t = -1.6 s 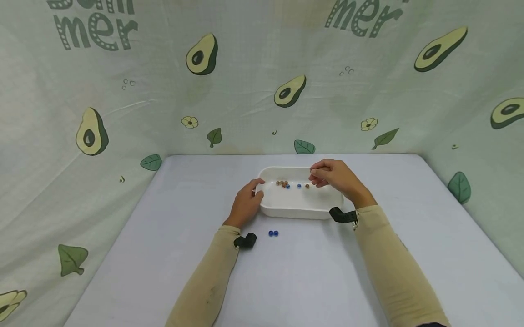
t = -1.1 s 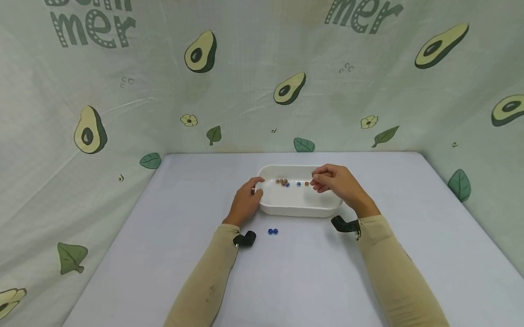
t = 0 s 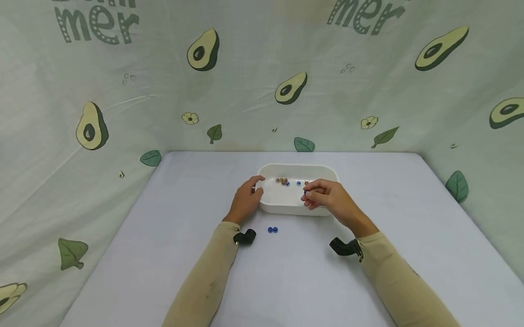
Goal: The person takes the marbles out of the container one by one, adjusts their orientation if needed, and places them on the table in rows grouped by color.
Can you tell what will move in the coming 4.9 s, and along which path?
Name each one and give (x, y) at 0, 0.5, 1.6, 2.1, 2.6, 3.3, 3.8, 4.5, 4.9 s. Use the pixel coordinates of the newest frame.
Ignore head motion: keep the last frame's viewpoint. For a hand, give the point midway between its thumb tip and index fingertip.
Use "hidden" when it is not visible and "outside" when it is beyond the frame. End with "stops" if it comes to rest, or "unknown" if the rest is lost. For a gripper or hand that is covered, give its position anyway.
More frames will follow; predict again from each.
blue marble: (305, 193) (300, 202) (286, 221) (285, 225) (282, 227) stops
right hand: (308, 194) (303, 205) (288, 226) (286, 229) (284, 231) (282, 233) (283, 232) stops

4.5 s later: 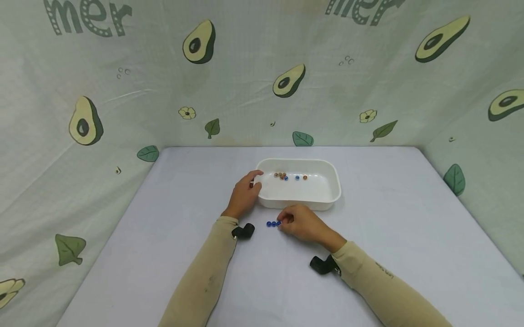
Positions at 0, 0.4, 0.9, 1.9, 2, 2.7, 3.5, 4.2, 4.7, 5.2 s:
blue marble: (278, 223) (278, 222) (270, 235) stops
left hand: (262, 178) (261, 176) (261, 176) (256, 182) (256, 182) (254, 186) stops
right hand: (281, 228) (280, 224) (285, 219) (301, 176) (301, 175) (300, 178) (298, 181) (296, 187) stops

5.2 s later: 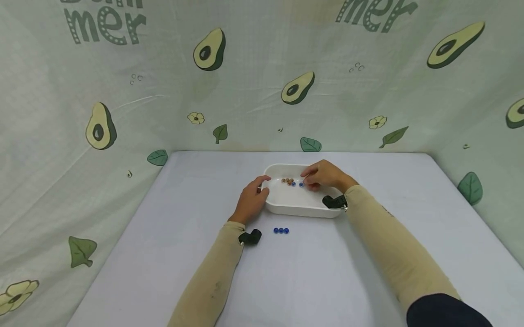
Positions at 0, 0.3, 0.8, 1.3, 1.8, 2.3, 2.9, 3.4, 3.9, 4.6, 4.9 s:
blue marble: (301, 184) (301, 184) (297, 183) (298, 186) (298, 186) (299, 183) (302, 177) (307, 169) (311, 167) (315, 168) (316, 172)
right hand: (306, 181) (305, 185) (302, 185) (301, 188) (300, 187) (301, 184) (305, 177) (310, 168) (313, 166) (319, 169) (321, 173)

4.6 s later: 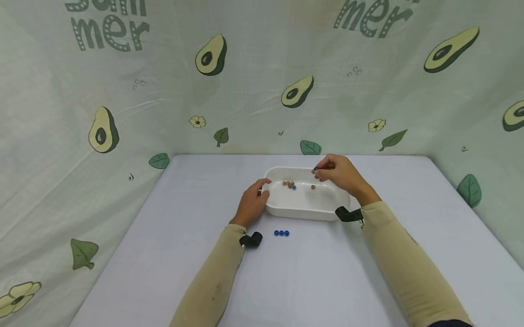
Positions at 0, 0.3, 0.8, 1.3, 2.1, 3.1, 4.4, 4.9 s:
blue marble: (314, 170) (316, 174) (317, 181) (320, 187) (320, 201) (304, 223) (293, 232) (291, 232)
right hand: (318, 171) (320, 175) (322, 183) (324, 189) (324, 204) (307, 228) (295, 236) (293, 237)

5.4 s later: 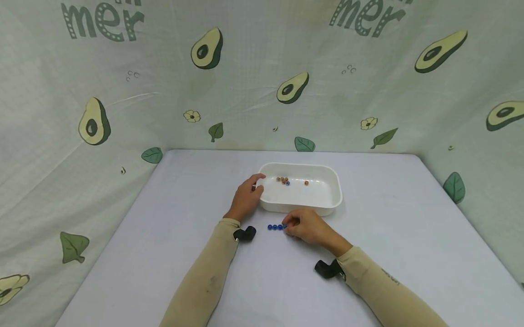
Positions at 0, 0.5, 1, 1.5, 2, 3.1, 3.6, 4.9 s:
right hand: (287, 232) (286, 232) (287, 230) (289, 225) (299, 196) (298, 168) (295, 178) (292, 186)

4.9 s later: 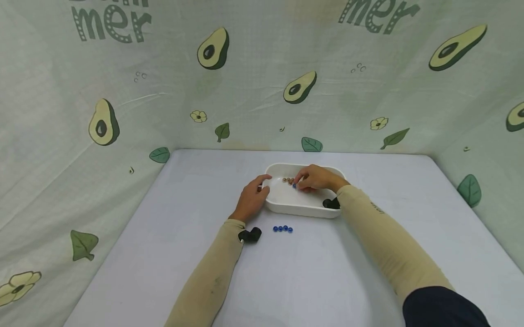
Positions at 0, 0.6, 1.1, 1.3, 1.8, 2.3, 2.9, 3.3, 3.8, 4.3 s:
blue marble: (294, 186) (294, 186) (295, 185) (297, 183) (295, 179) (299, 177) (305, 171) (308, 169) (313, 165) (315, 169)
right hand: (299, 187) (298, 187) (299, 185) (300, 185) (298, 181) (302, 178) (307, 171) (311, 169) (316, 166) (319, 170)

